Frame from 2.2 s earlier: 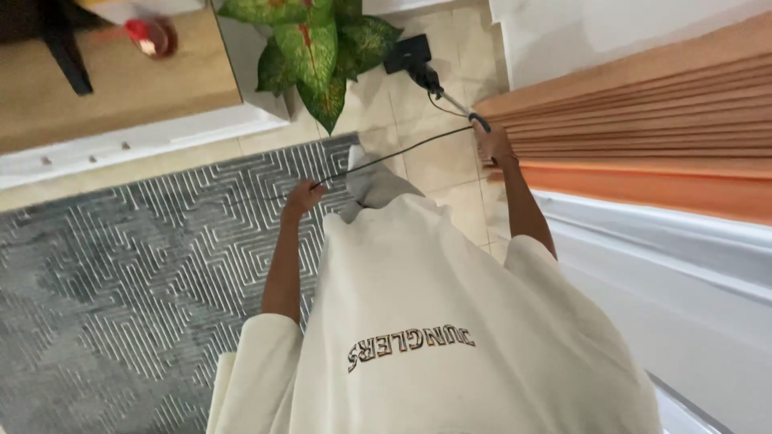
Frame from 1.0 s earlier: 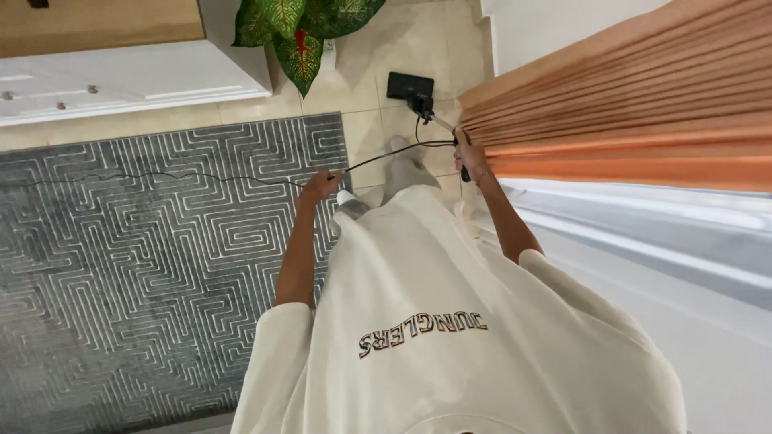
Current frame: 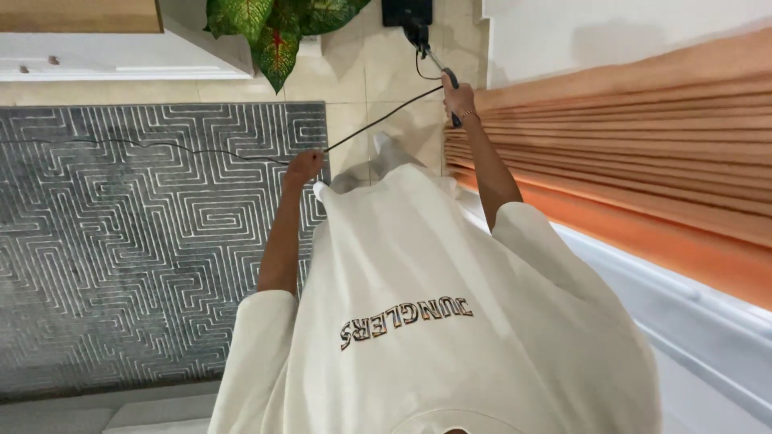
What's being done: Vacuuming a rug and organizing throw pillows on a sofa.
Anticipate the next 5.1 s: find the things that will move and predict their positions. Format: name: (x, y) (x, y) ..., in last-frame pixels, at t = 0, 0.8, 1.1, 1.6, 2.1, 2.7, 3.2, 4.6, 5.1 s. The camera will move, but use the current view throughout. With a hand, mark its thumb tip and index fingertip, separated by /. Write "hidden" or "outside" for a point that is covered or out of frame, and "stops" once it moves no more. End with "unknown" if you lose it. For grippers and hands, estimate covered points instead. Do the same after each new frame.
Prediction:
black corded stick vacuum cleaner: (423, 46) (416, 135) (413, 140) (433, 84) (447, 45) (444, 93) (434, 141) (469, 38) (465, 97)
black vacuum power cord: (332, 147) (324, 180) (321, 186) (337, 168) (357, 151) (343, 168) (334, 187) (362, 141) (356, 157)
left hand: (321, 151)/(319, 158) (314, 181)/(309, 185) (310, 186)/(306, 189) (330, 170)/(326, 174) (352, 153)/(344, 162) (338, 169)/(329, 177) (329, 190)/(324, 194) (355, 146)/(349, 150) (349, 158)/(341, 162)
right hand: (440, 72)/(446, 99) (445, 176)/(442, 196) (435, 179)/(435, 199) (456, 114)/(458, 140) (470, 68)/(474, 95) (475, 129)/(478, 155) (464, 192)/(464, 212) (493, 71)/(499, 96) (495, 138)/(500, 164)

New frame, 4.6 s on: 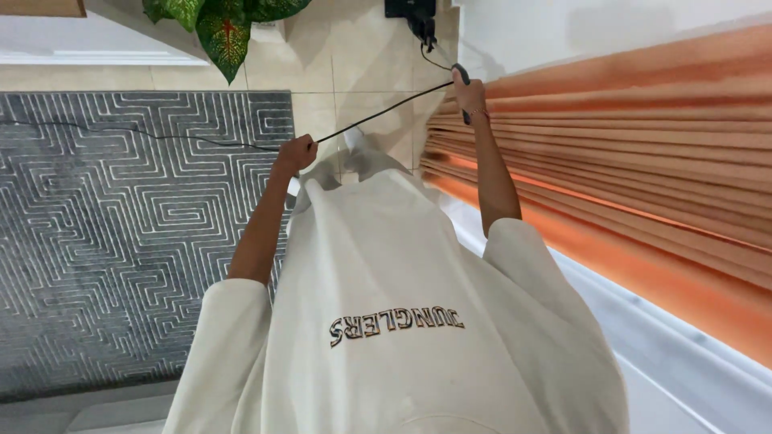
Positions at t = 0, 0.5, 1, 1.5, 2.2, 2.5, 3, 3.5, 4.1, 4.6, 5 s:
black corded stick vacuum cleaner: (428, 36) (424, 96) (417, 124) (424, 78) (428, 31) (433, 33) (436, 83) (424, 137) (425, 123) (433, 114) (440, 104)
black vacuum power cord: (323, 139) (318, 154) (314, 174) (320, 161) (322, 140) (326, 136) (317, 149) (314, 167) (317, 164) (326, 150) (332, 150)
left hand: (316, 144)/(311, 147) (311, 155)/(303, 159) (306, 174)/(299, 177) (312, 161)/(307, 165) (316, 144)/(312, 146) (320, 141)/(316, 143) (312, 152)/(305, 153) (307, 167)/(301, 170) (312, 162)/(307, 166) (319, 149)/(315, 152) (326, 147)/(322, 152)
right hand: (452, 70)/(459, 95) (453, 137)/(459, 163) (446, 178)/(444, 198) (450, 118)/(452, 143) (451, 61)/(456, 86) (456, 60)/(462, 85) (455, 115)/(460, 142) (446, 183)/(442, 206) (457, 170)/(451, 192) (465, 158)/(467, 178) (475, 146)/(481, 160)

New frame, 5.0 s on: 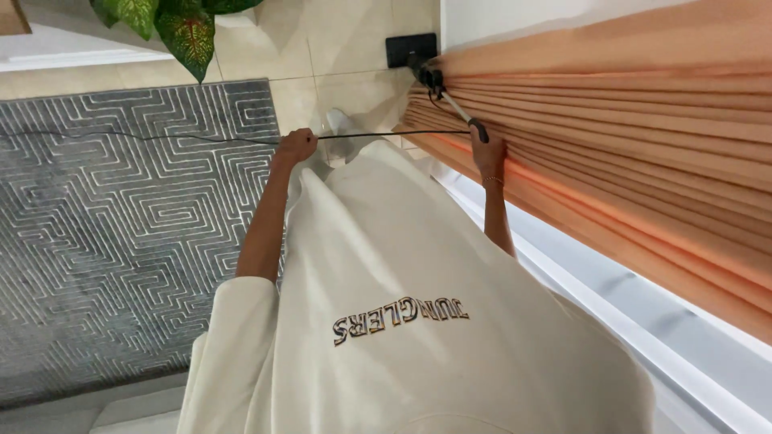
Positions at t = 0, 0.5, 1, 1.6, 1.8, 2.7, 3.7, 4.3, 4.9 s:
black corded stick vacuum cleaner: (433, 82) (436, 48) (400, 77) (292, 144) (265, 164) (218, 183) (232, 156) (234, 106) (267, 98)
black vacuum power cord: (323, 137) (320, 130) (270, 135) (212, 173) (204, 175) (149, 190) hidden hidden hidden
left hand: (317, 136)/(313, 140) (313, 130)/(309, 134) (256, 138)/(252, 135) (231, 180)/(223, 184) (202, 175)/(186, 180) (132, 179)/(145, 189) (204, 168)/(189, 174) (164, 95)/(140, 102) (229, 102)/(212, 107)
right hand: (472, 125)/(479, 139) (466, 98)/(471, 117) (409, 123)/(406, 143) (285, 187)/(278, 201) (265, 200)/(253, 208) (195, 197)/(183, 194) (217, 193)/(223, 184) (262, 189)/(266, 178) (278, 195)/(283, 187)

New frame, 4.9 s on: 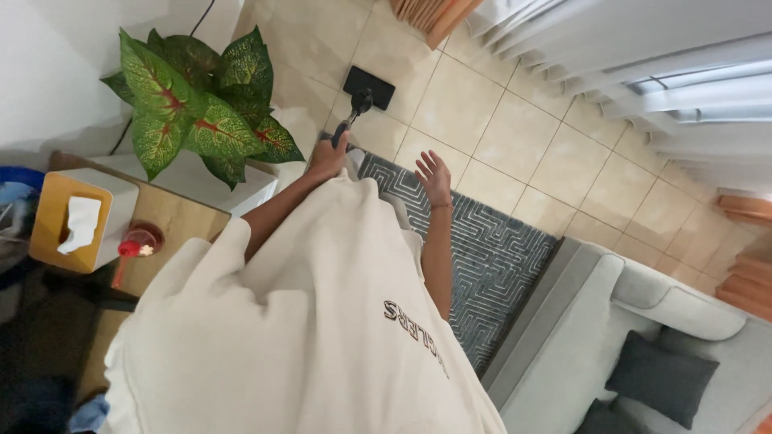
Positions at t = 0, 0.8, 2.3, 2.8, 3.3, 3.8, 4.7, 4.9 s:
black corded stick vacuum cleaner: (359, 105) (399, 45) (383, 110) (418, 37) (430, 23) (418, 90) (399, 139) (407, 110)
left hand: (348, 133)/(342, 153) (392, 79)/(381, 101) (358, 154)/(345, 172) (397, 75)/(386, 99) (422, 65)/(409, 90) (401, 129)/(395, 151) (365, 185)/(356, 204) (376, 155)/(366, 175)
right hand: (434, 154)/(428, 149) (446, 186)/(441, 181) (444, 189)/(437, 187) (465, 173)/(458, 170) (473, 181)/(467, 179) (478, 182)/(471, 180) (476, 188)/(469, 186) (481, 175)/(473, 173)

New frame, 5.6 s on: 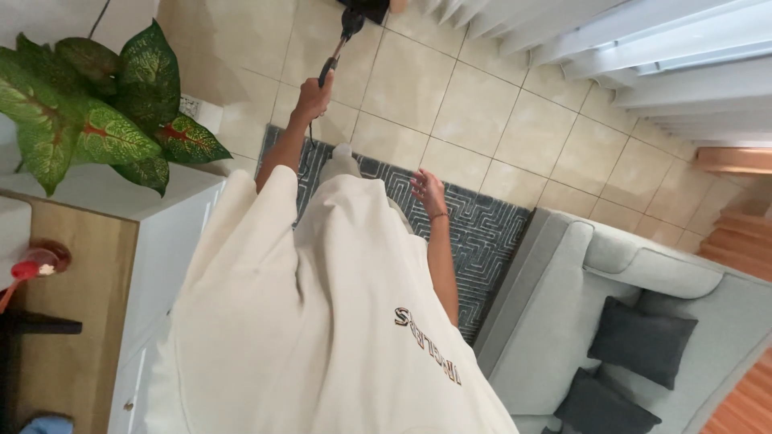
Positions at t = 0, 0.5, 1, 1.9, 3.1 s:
black corded stick vacuum cleaner: (349, 29) (353, 42) (338, 109) (340, 134) (361, 25)
left hand: (335, 69)/(327, 96) (352, 66)/(346, 94) (321, 149)/(318, 171) (313, 182)/(304, 202) (361, 59)/(356, 88)
right hand: (426, 170)/(419, 167) (430, 176)/(424, 174) (431, 184)/(425, 181) (431, 193)/(426, 193) (431, 184)/(426, 182)

